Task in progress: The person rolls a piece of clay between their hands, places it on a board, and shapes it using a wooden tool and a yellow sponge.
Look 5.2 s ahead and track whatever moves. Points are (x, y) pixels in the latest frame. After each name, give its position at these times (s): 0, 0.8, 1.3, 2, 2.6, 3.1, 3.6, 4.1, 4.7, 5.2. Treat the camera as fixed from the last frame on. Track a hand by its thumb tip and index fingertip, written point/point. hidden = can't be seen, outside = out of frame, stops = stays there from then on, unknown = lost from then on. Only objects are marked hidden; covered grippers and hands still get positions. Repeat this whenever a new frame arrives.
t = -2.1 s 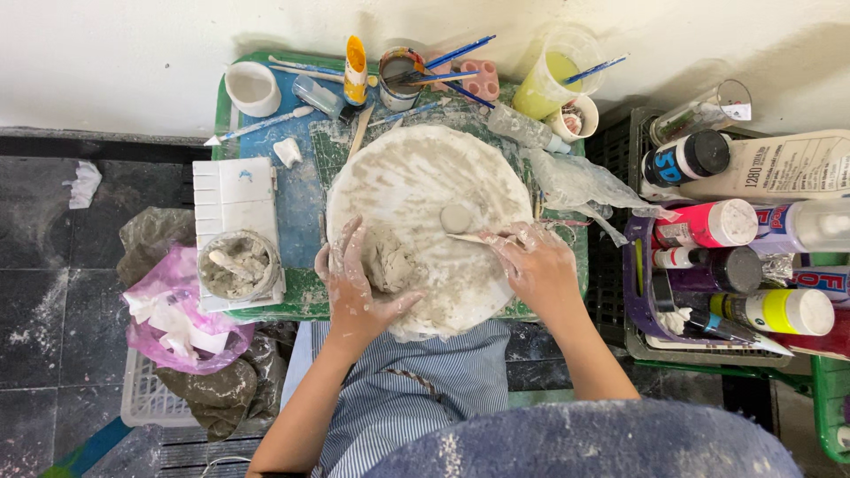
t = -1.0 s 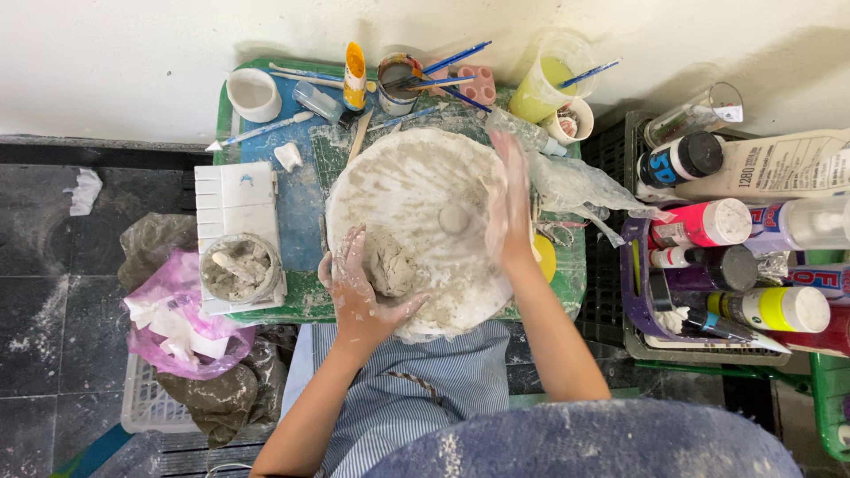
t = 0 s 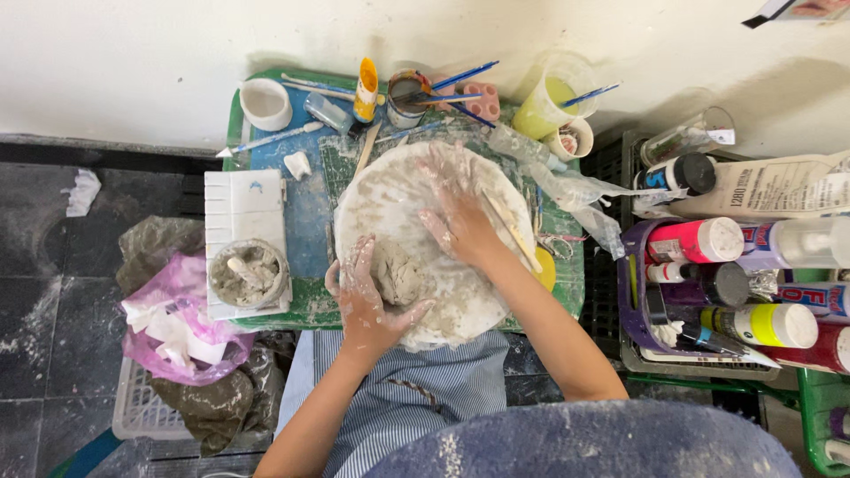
wooden modeling tool: (511, 231) (511, 231) (511, 231) (516, 227) (520, 225) (515, 261) (508, 246) (496, 305) (492, 326) (415, 265)
large lump of gray clay: (398, 275) (398, 275) (398, 272) (397, 272) (392, 265) (386, 209) stops
left hand: (431, 304)/(369, 243) (423, 301)/(370, 240) (421, 302)/(370, 240) (421, 301)/(371, 239) (416, 296)/(366, 229) (452, 321)/(442, 284) (456, 312)/(429, 260) (465, 329)/(420, 247) (446, 342)/(375, 263) (418, 323)/(342, 255)
right hand: (426, 212)/(424, 163) (477, 247)/(485, 218) (453, 253)/(461, 215) (464, 255)/(476, 209) (519, 238)/(523, 211) (513, 268)/(514, 256) (513, 265)/(506, 246) (510, 321)/(490, 295) (493, 340)/(484, 312) (412, 272)/(390, 246)

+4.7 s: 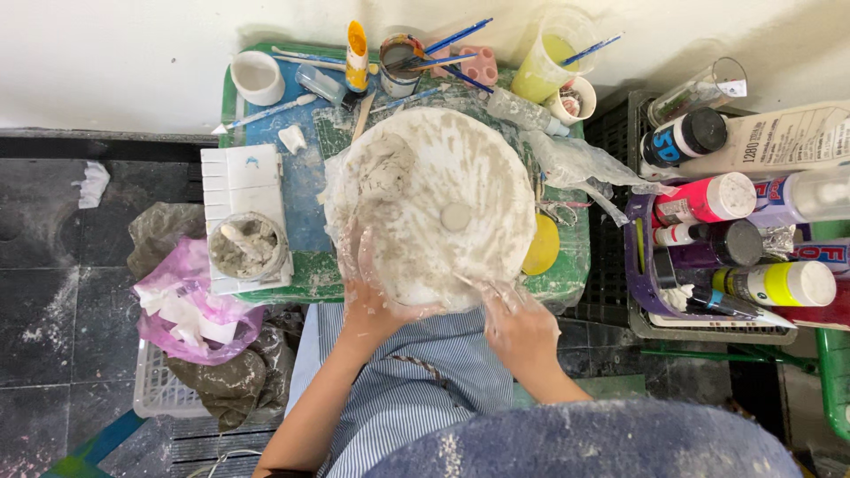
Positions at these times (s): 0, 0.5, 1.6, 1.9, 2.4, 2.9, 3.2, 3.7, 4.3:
wooden modeling tool: (481, 287) (412, 220) (455, 267) (446, 218) (477, 278) (463, 257) (480, 282) (479, 274) (483, 281)
left hand: (443, 312)/(367, 233) (415, 295)/(335, 227) (417, 309)/(339, 224) (418, 311)/(340, 223) (419, 310)/(339, 224) (418, 307)/(338, 223) (417, 306)/(338, 221) (416, 304)/(336, 223) (433, 302)/(342, 243)
right hand: (490, 309)/(480, 281) (408, 244)/(385, 218) (451, 294)/(429, 274) (436, 240)/(420, 221) (472, 301)/(448, 282) (457, 279)/(437, 254) (481, 301)/(460, 276) (469, 296)/(445, 271) (493, 310)/(484, 279)

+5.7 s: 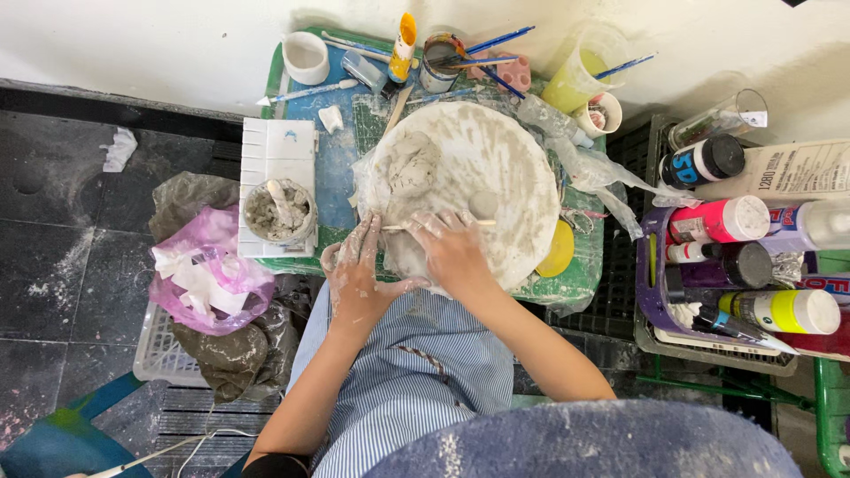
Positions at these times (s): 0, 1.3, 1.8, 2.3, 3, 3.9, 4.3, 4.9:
wooden modeling tool: (438, 224) (470, 173) (500, 177) (546, 187) (550, 187) (546, 184) (545, 188) (543, 191)
large lump of gray clay: (409, 165) (409, 165) (409, 165) (426, 147) (430, 144) (438, 131) (431, 134) (424, 142)
left hand: (427, 290)/(375, 217) (429, 255)/(387, 200) (417, 271)/(415, 257) (421, 171)/(429, 153) (431, 175)/(422, 163) (429, 182)/(428, 158) (423, 181)/(426, 158) (414, 181)/(417, 156)
right hand: (429, 253)/(413, 224) (476, 187)/(469, 161) (496, 189)/(489, 164) (541, 203)/(544, 183) (540, 202)/(546, 187) (538, 207)/(543, 191) stops

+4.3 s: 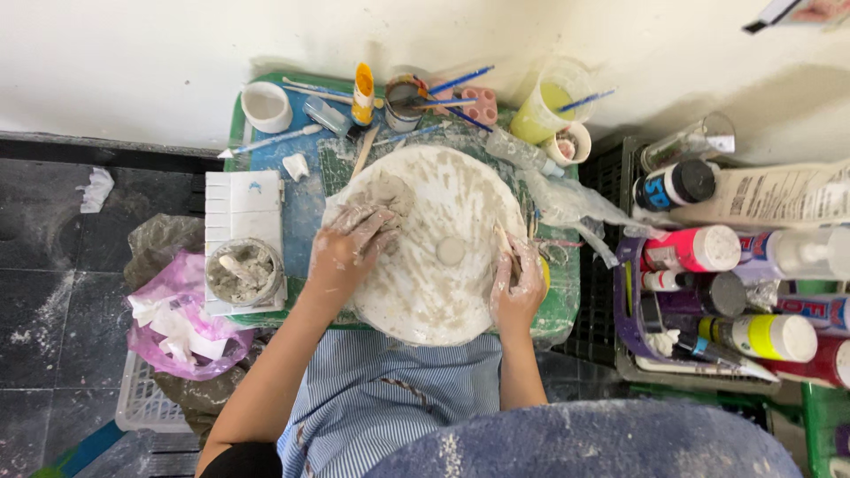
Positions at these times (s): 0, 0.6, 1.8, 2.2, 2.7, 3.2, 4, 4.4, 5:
wooden modeling tool: (506, 244) (504, 249) (508, 272) stops
left hand: (388, 238)/(388, 216) (378, 237)/(379, 214) (384, 228)/(376, 199) (383, 231)/(374, 203) stops
right hand: (507, 255)/(510, 237) (506, 257)/(510, 240) (395, 222)/(391, 201) (391, 224)/(388, 206) (390, 229)/(385, 202) (410, 194)/(407, 174) (406, 201)/(400, 187) (424, 199)/(415, 176) (404, 235)/(396, 194)

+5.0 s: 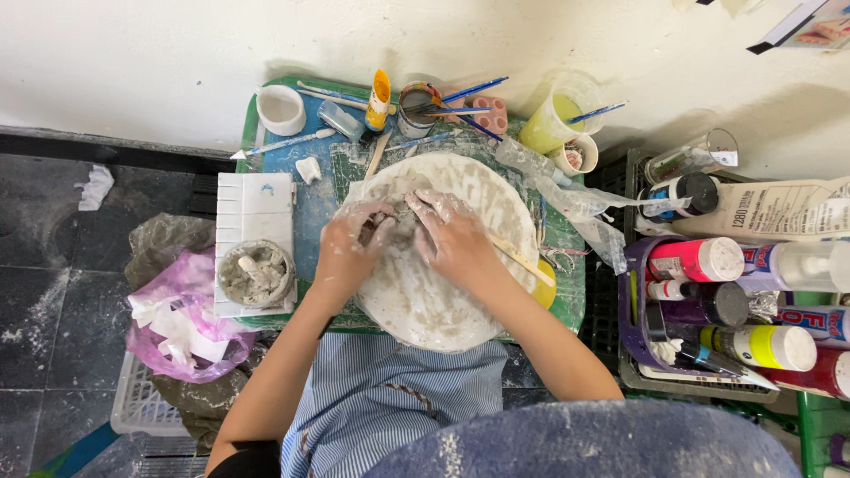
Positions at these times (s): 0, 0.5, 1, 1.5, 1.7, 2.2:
left hand: (390, 227)/(387, 209) (396, 230)/(388, 221) (397, 237)/(394, 221) (399, 234)/(389, 221) (414, 239)/(387, 202) (408, 239)/(393, 194)
right hand: (417, 237)/(410, 196) (408, 228)/(406, 217) (415, 221)/(411, 210) (467, 190)/(466, 176) (431, 197)/(428, 182) (420, 209)/(412, 186)

